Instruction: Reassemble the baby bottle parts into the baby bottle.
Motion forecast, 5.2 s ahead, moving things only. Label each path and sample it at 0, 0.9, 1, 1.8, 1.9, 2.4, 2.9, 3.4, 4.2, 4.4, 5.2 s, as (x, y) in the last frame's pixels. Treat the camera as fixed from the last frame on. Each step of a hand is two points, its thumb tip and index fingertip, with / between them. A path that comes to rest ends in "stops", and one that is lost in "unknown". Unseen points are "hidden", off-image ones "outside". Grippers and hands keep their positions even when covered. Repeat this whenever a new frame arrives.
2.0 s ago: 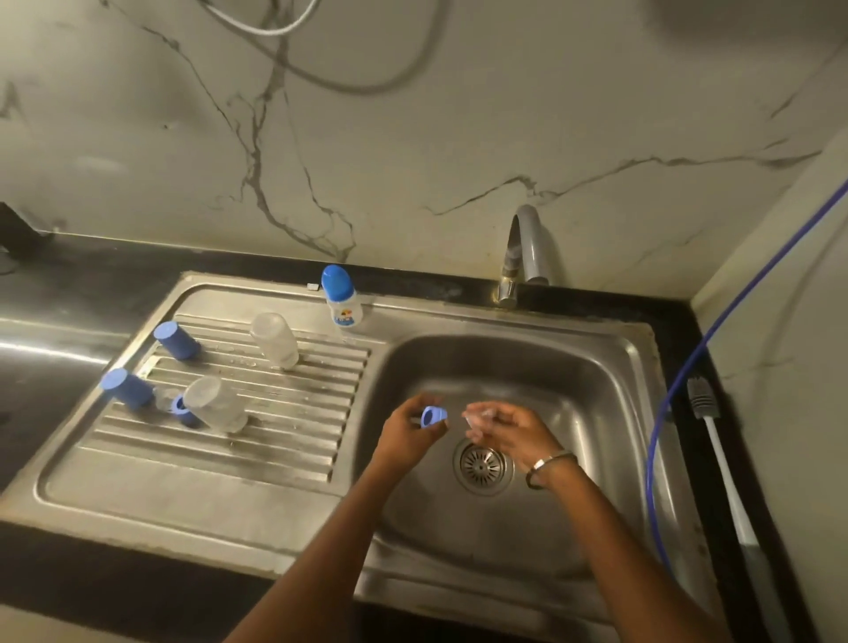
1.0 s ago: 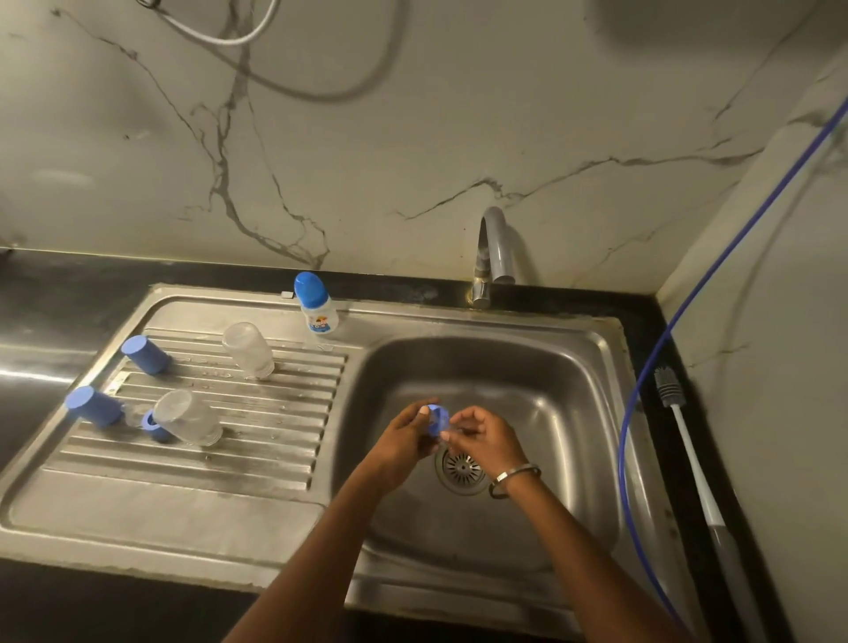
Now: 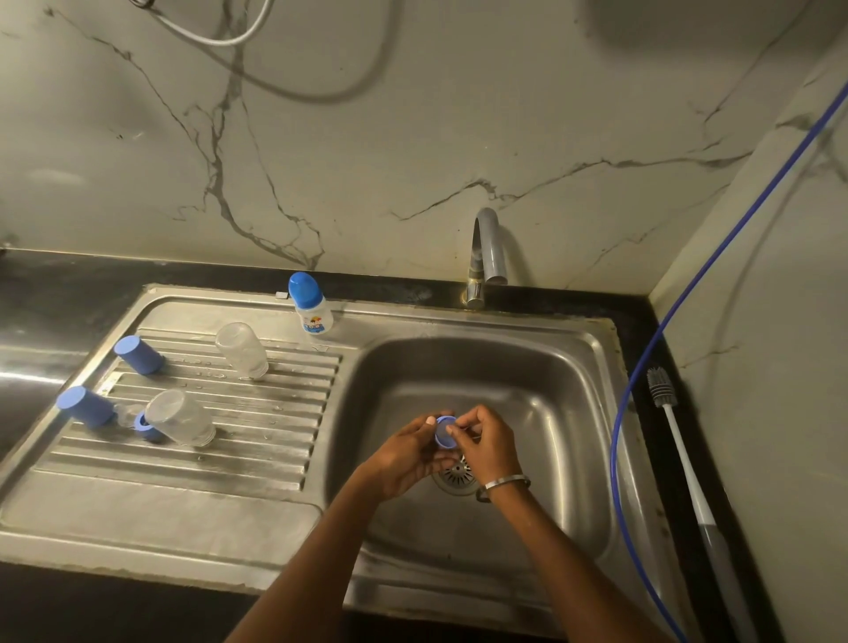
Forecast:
blue screw ring: (448, 432) (445, 432) (445, 433) (452, 437) (451, 435) (450, 441) (446, 435) (420, 422) (231, 357) (165, 340) (198, 291)
clear silicone nipple: (447, 432) (445, 433) (445, 435) hidden hidden hidden hidden hidden (253, 345) (189, 330) (208, 281)
left hand: (435, 420)/(456, 420) (439, 428)/(450, 425) (438, 430)/(449, 425) (451, 450)/(455, 431) (451, 449)/(453, 433) (447, 448)/(452, 436) (441, 440)/(447, 432) (418, 423)/(424, 413) (204, 367)/(217, 344) (145, 345)/(154, 328) (207, 345)/(201, 320)
right hand: (451, 429)/(461, 427) (449, 427)/(452, 425) (447, 428)/(452, 427) (452, 433)/(459, 432) (451, 432)/(459, 432) (450, 447)/(458, 435) (447, 435)/(458, 432) (428, 404)/(431, 408) (224, 356)/(238, 339) (154, 344)/(172, 321) (186, 298)/(197, 278)

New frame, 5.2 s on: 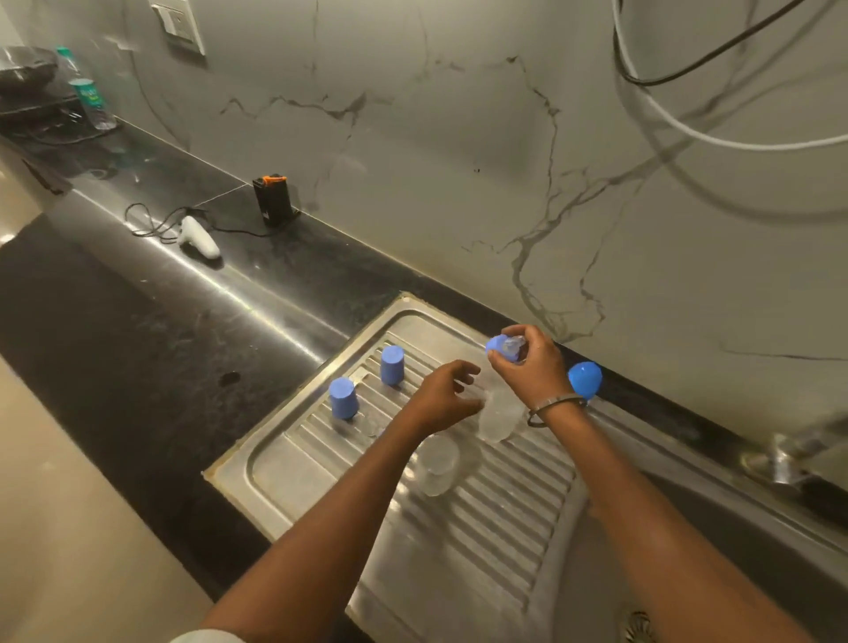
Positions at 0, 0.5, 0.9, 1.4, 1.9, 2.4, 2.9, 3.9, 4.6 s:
blue screw ring: (501, 349) (523, 376) (606, 417) (738, 555) (757, 598) (741, 620) (736, 615) stops
clear silicone nipple: (515, 343) (541, 377) (630, 423) (772, 574) (795, 618) (776, 637) (772, 638) (762, 641) hidden
clear baby bottle body: (501, 414) (513, 410) (540, 405) (641, 522) (676, 557) (672, 579) (675, 579) (683, 589) (684, 584)
left hand: (481, 401)/(477, 369) (518, 430)/(513, 381) (555, 395)/(530, 368) (645, 501)/(618, 488) (680, 534)/(663, 530) (679, 551)/(665, 548) (677, 548)/(672, 554) (683, 555)/(681, 560) (679, 552)/(681, 558)
right hand: (489, 351)/(503, 335) (516, 378)/(530, 365) (599, 417)/(617, 409) (726, 573)/(744, 540) (753, 624)/(760, 578) (732, 617)/(730, 607) (731, 639)/(737, 598) (745, 590)/(725, 595) (728, 608)/(716, 601)

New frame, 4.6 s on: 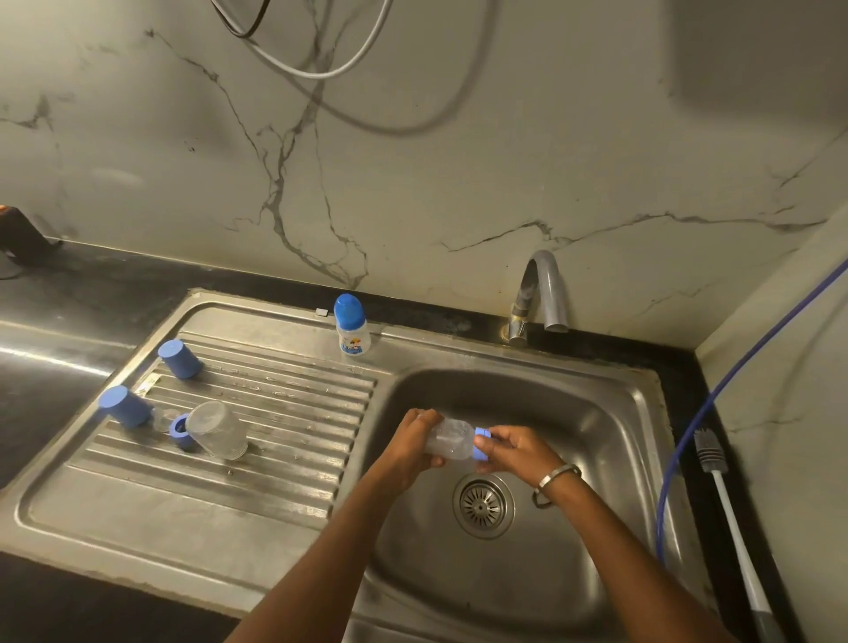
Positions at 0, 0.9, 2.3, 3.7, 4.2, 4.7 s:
blue screw ring: (481, 444) (482, 442) (207, 308) (304, 300) (438, 417) (438, 425)
clear silicone nipple: hidden hidden (202, 287) (304, 280) (449, 401) (449, 411)
clear baby bottle body: (448, 439) (448, 439) (213, 342) (303, 330) (429, 439) (425, 445)
blue bottle cap: (179, 359) (179, 359) (179, 359) (358, 331) (505, 476) (486, 436)
left hand: (438, 417)/(442, 421) (442, 413)/(443, 422) (239, 344)/(207, 323) (333, 345)/(306, 325) (445, 463)/(423, 432) (435, 469)/(416, 435)
right hand: (473, 441)/(470, 441) (470, 437)/(469, 435) (273, 321)/(259, 326) (337, 337)/(341, 319) (497, 477)/(493, 471) (483, 460)/(477, 439)

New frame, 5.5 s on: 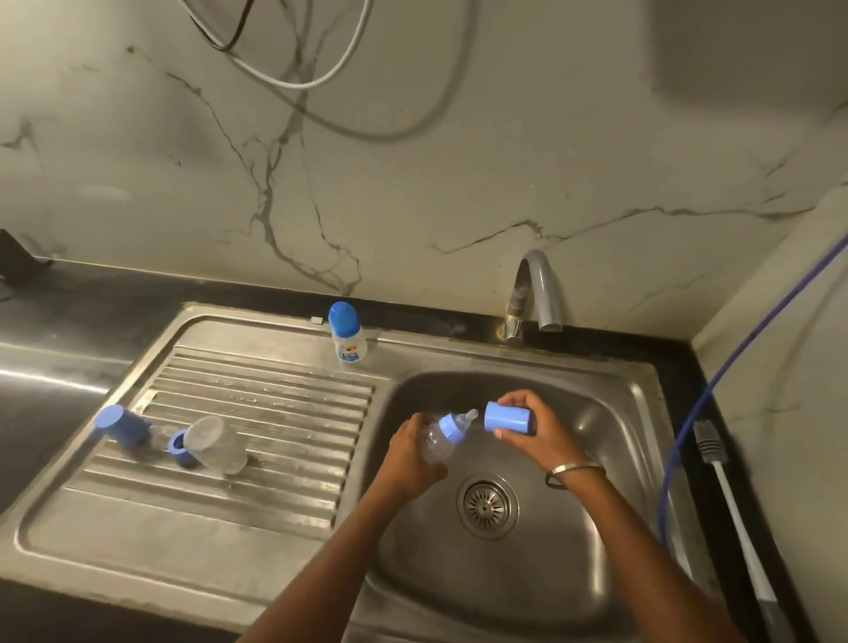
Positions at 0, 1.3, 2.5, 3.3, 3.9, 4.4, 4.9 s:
blue screw ring: (452, 428) (464, 428) (264, 325) (276, 317) stops
clear baby bottle body: (435, 444) (449, 442) (274, 344) (286, 337) stops
blue bottle cap: (509, 419) (487, 418) (254, 306) (266, 299) stops
left hand: (444, 468)/(432, 425) (462, 465)/(453, 426) (308, 458)/(309, 434) (307, 457)/(308, 433) (306, 458)/(308, 432) (309, 458)/(310, 443) (316, 470)/(305, 443)
right hand: (497, 436)/(502, 408) (474, 445)/(473, 385) (254, 337)/(274, 302) (266, 338)/(295, 321) (153, 466)/(165, 427) (130, 435)/(146, 409) (181, 440)/(188, 436)

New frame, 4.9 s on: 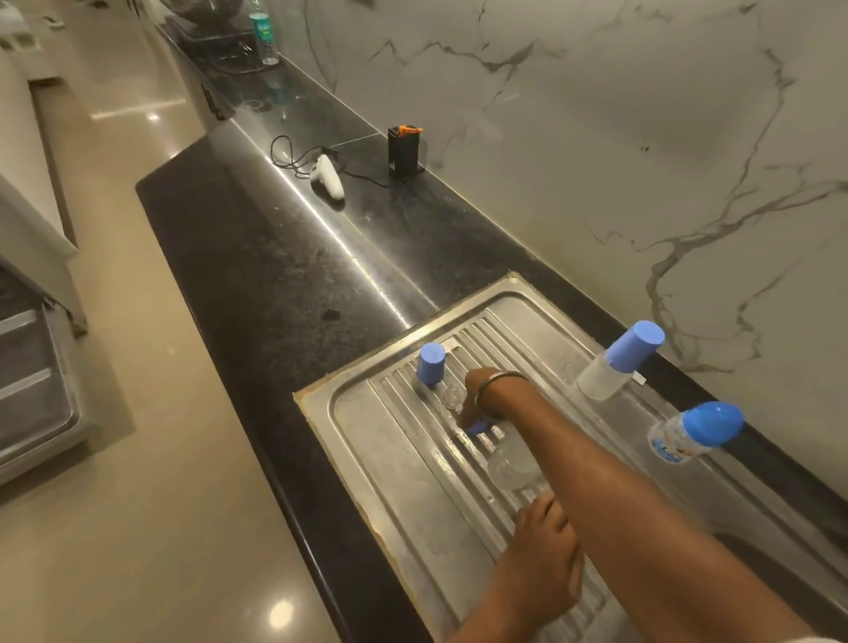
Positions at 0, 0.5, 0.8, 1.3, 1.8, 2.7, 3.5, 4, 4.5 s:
blue screw ring: (477, 424) (623, 444) outside outside outside outside (586, 536) (589, 541) (592, 544)
clear silicone nipple: (453, 398) (453, 398) (453, 398) (453, 398) (453, 398) (453, 398) (453, 398) (453, 398) (476, 397)
left hand: (586, 567)/(583, 522) (614, 575)/(613, 548) (677, 632)/(681, 590) outside/(719, 637) outside outside (588, 535)/(594, 523) (596, 534)/(594, 529) (606, 536)/(602, 535)
right hand: (476, 422)/(480, 421) (613, 451)/(623, 435) outside/(803, 639) outside outside outside (558, 425)/(545, 407) (466, 400)/(446, 378) (474, 396)/(468, 382)

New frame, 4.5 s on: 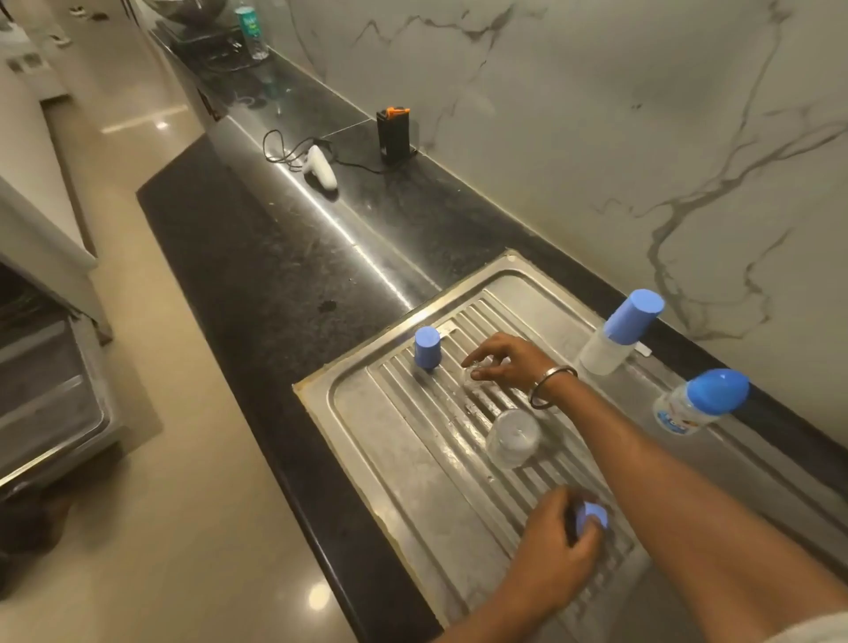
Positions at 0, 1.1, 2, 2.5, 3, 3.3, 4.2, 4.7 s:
blue screw ring: (592, 518) outside outside outside outside outside outside outside
clear silicone nipple: (473, 378) outside hidden hidden outside outside outside outside
left hand: (604, 510)/(602, 510) outside outside outside outside outside outside outside
right hand: (471, 377)/(464, 364) outside outside outside outside outside outside outside

